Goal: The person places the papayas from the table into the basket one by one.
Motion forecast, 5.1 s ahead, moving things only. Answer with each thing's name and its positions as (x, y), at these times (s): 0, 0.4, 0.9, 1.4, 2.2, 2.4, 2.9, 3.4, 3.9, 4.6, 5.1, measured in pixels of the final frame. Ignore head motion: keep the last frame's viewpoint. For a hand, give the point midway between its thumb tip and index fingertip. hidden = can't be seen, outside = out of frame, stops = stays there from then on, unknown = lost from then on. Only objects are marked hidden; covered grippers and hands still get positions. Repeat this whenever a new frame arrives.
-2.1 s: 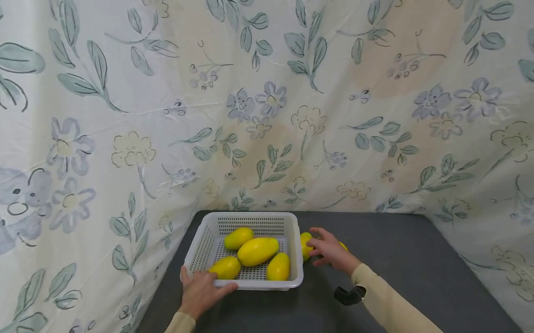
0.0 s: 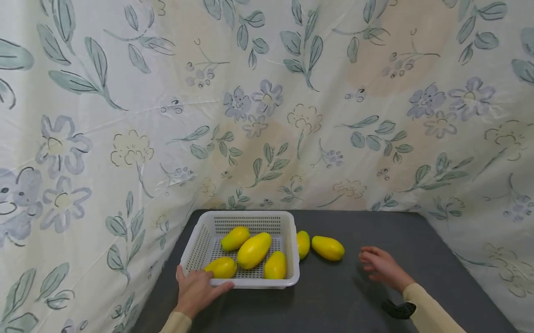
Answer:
yellow papaya: (329, 248) (329, 248) (325, 250) (324, 250) (335, 248) (336, 247) (338, 247) (330, 241) (299, 235) (276, 242) (276, 242)
right hand: (362, 252) (345, 239) (331, 242) (328, 244) (340, 241) (342, 240) (343, 240) (335, 234) (303, 231) stops

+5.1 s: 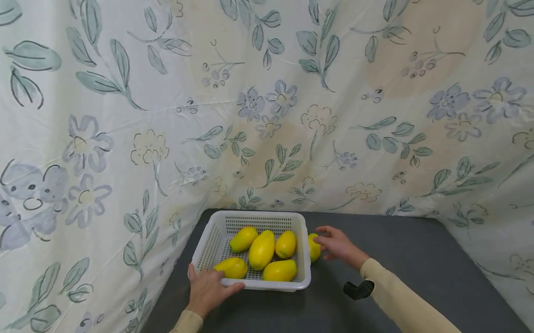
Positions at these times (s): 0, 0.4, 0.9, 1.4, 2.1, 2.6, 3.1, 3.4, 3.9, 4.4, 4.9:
right hand: (318, 236) (340, 235) (378, 249) (386, 259) (379, 255) (346, 241) (323, 240) (318, 240) (317, 240) (317, 241) (332, 239)

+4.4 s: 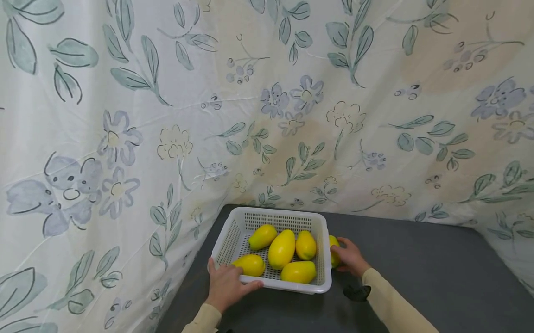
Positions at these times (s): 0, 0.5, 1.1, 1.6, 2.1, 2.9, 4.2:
yellow papaya: (335, 251) (345, 249) (373, 252) (377, 252) (340, 236) (292, 250) (295, 248)
right hand: (338, 245) (354, 243) (383, 247) (386, 246) (348, 230) (296, 243) unknown

